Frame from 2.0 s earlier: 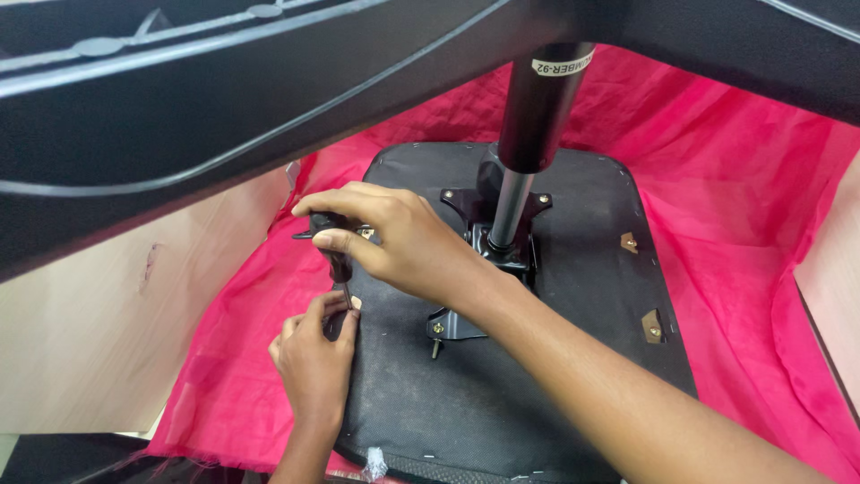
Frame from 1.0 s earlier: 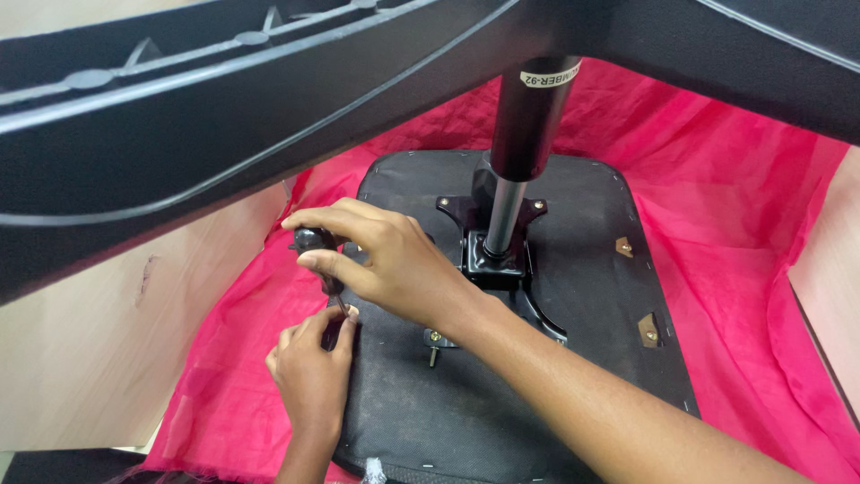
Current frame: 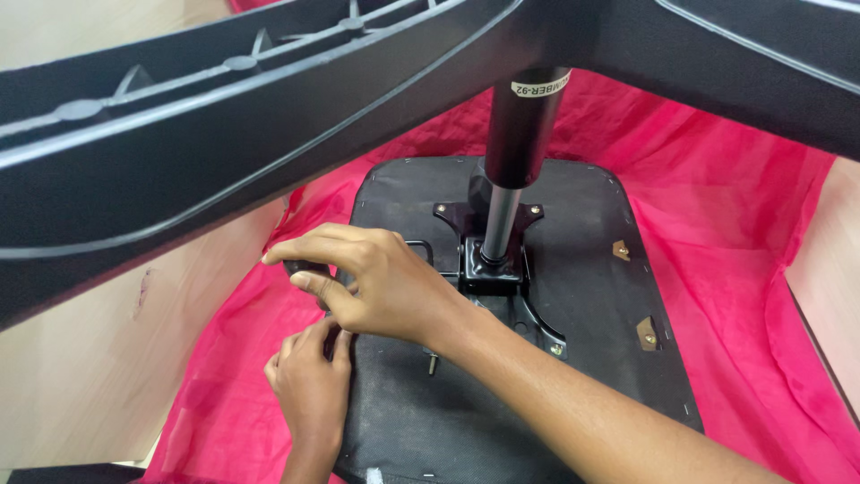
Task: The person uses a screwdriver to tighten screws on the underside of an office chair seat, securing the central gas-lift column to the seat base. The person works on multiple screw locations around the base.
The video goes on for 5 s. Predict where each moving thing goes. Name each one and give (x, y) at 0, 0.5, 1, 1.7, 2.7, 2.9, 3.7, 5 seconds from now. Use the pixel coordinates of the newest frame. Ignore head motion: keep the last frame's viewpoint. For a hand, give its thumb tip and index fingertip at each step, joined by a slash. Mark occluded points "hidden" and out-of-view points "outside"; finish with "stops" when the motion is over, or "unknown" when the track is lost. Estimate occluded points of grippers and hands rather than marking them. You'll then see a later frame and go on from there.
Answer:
black-handled screwdriver: (313, 280) (317, 272) (321, 282) (334, 278) (325, 287) (322, 285) (435, 228) (448, 223)
metal screw: (433, 364) (433, 364) (433, 364) (433, 364) (433, 364) (433, 364) (433, 364) (345, 324)
left hand: (348, 329)/(337, 320) (351, 329)/(338, 327) (348, 329)/(339, 326) (351, 328)/(340, 327) (350, 327)/(338, 328) (350, 327)/(338, 328) (383, 335)/(365, 315) (364, 307)/(350, 294)
right hand: (295, 280)/(267, 252) (279, 280)/(289, 241) (318, 272)/(283, 237) (295, 267)/(335, 228) (295, 288)/(295, 236) (286, 293)/(299, 244) (412, 208)/(440, 182) (441, 213)/(459, 174)

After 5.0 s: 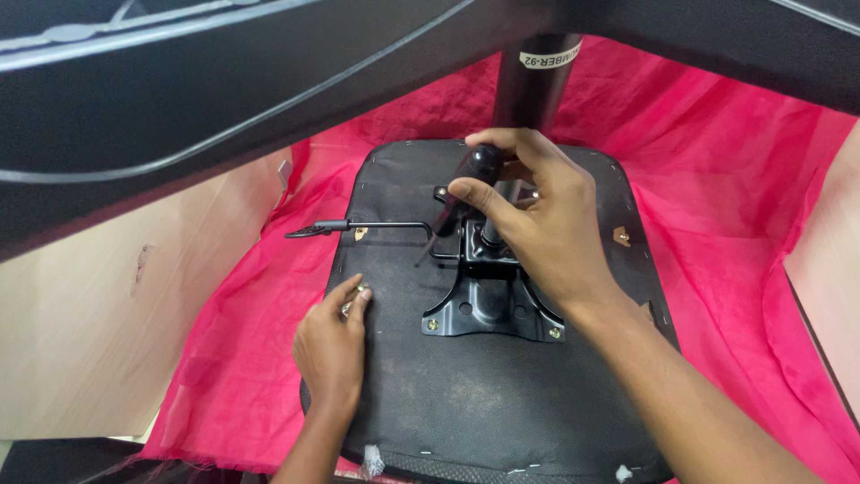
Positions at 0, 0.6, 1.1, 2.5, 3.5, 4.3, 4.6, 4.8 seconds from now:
black-handled screwdriver: (458, 199) (399, 187) (400, 179) (367, 172) (356, 173) stops
metal screw: (349, 305) (353, 233) (353, 231) (358, 226) stops
left hand: (368, 289)/(354, 276) (356, 238)/(343, 239) (360, 230)/(345, 235) (367, 227)/(348, 238) stops
right hand: (452, 188)/(470, 149) (403, 170)/(419, 148) (403, 160)/(417, 140) (359, 143)/(379, 136) (350, 136)/(349, 124) (355, 130)/(357, 124) (355, 129)/(358, 112) (354, 134)/(353, 120)

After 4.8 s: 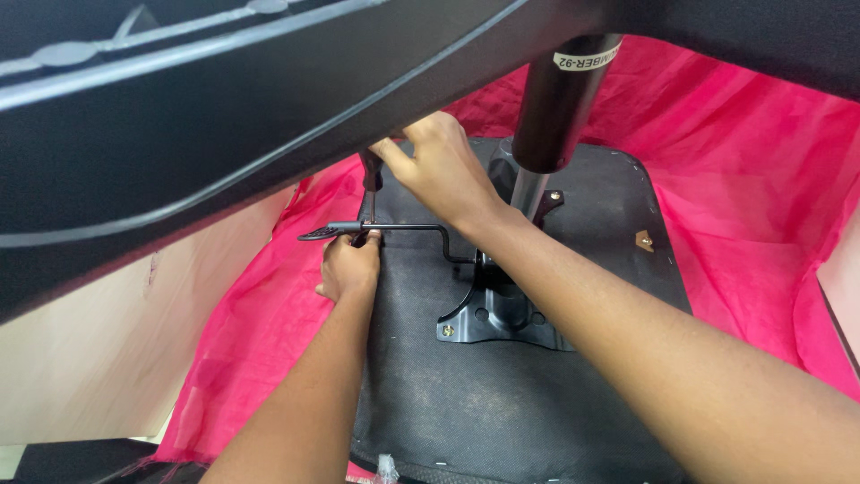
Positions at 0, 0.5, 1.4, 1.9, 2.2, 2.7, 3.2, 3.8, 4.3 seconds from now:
left hand: (378, 230)/(360, 237) (380, 231)/(361, 239) (378, 232)/(360, 238) (375, 232)/(359, 240) (374, 231)/(359, 240) (404, 269)/(376, 244) (409, 272)/(382, 246) unknown
right hand: (368, 138)/(367, 123) (372, 137)/(379, 131) (363, 154)/(370, 142) (365, 155)/(370, 144) (367, 158)/(382, 146) (381, 155)/(389, 140) (387, 154)/(383, 148) (382, 155)/(384, 143) (386, 163)/(388, 138)

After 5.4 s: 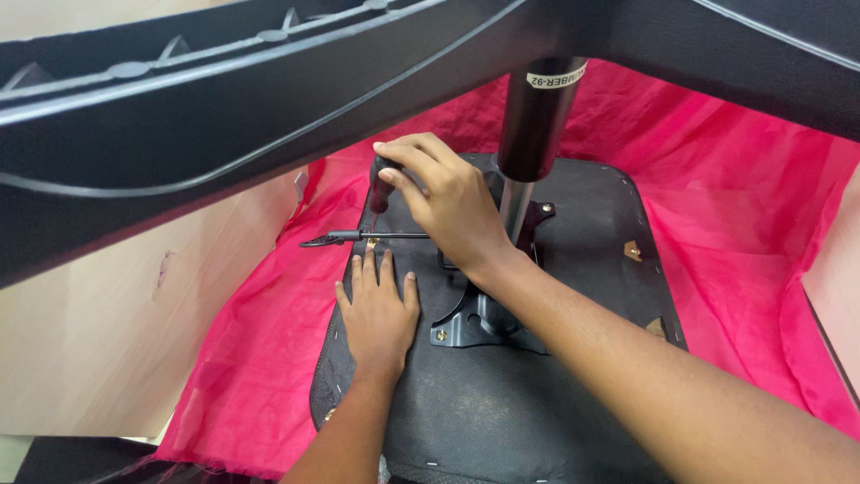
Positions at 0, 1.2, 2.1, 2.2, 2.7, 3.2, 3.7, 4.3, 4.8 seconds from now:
right hand: (387, 175)/(381, 147) (378, 159)/(383, 132) (383, 175)/(366, 135) (375, 175)/(369, 141) (377, 163)/(384, 144) (378, 156)/(385, 130) (374, 159)/(390, 134) (376, 164)/(383, 143) (376, 153)/(378, 139)

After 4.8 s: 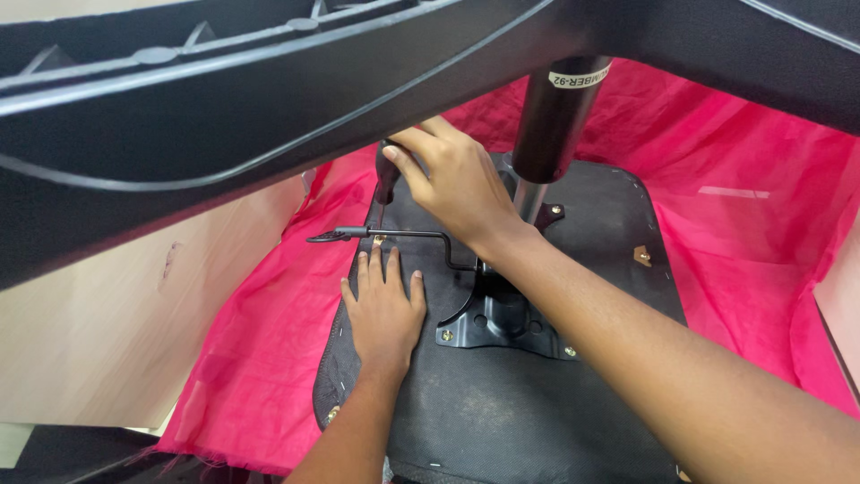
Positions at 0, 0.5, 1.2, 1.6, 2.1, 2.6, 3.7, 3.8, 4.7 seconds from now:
right hand: (387, 150)/(388, 136) (386, 161)/(387, 140) (380, 158)/(391, 144) (405, 172)/(380, 144) (387, 166)/(380, 140) (384, 164)/(380, 138) (382, 167)/(399, 145) (384, 165)/(383, 135) (387, 173)/(371, 144)

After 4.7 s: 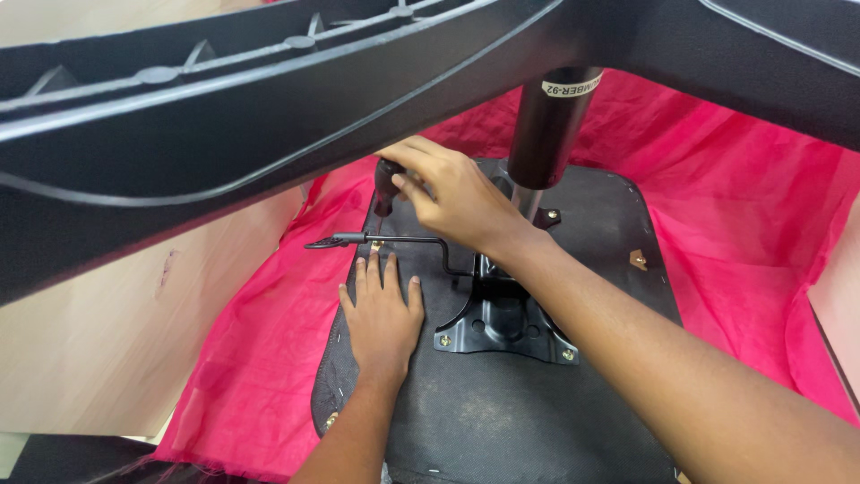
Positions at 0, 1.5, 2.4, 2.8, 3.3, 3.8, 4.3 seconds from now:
right hand: (386, 178)/(370, 149) (384, 182)/(405, 145) (384, 192)/(386, 150) (381, 180)/(371, 147) (386, 186)/(389, 151) (381, 188)/(401, 161) (387, 188)/(396, 153)

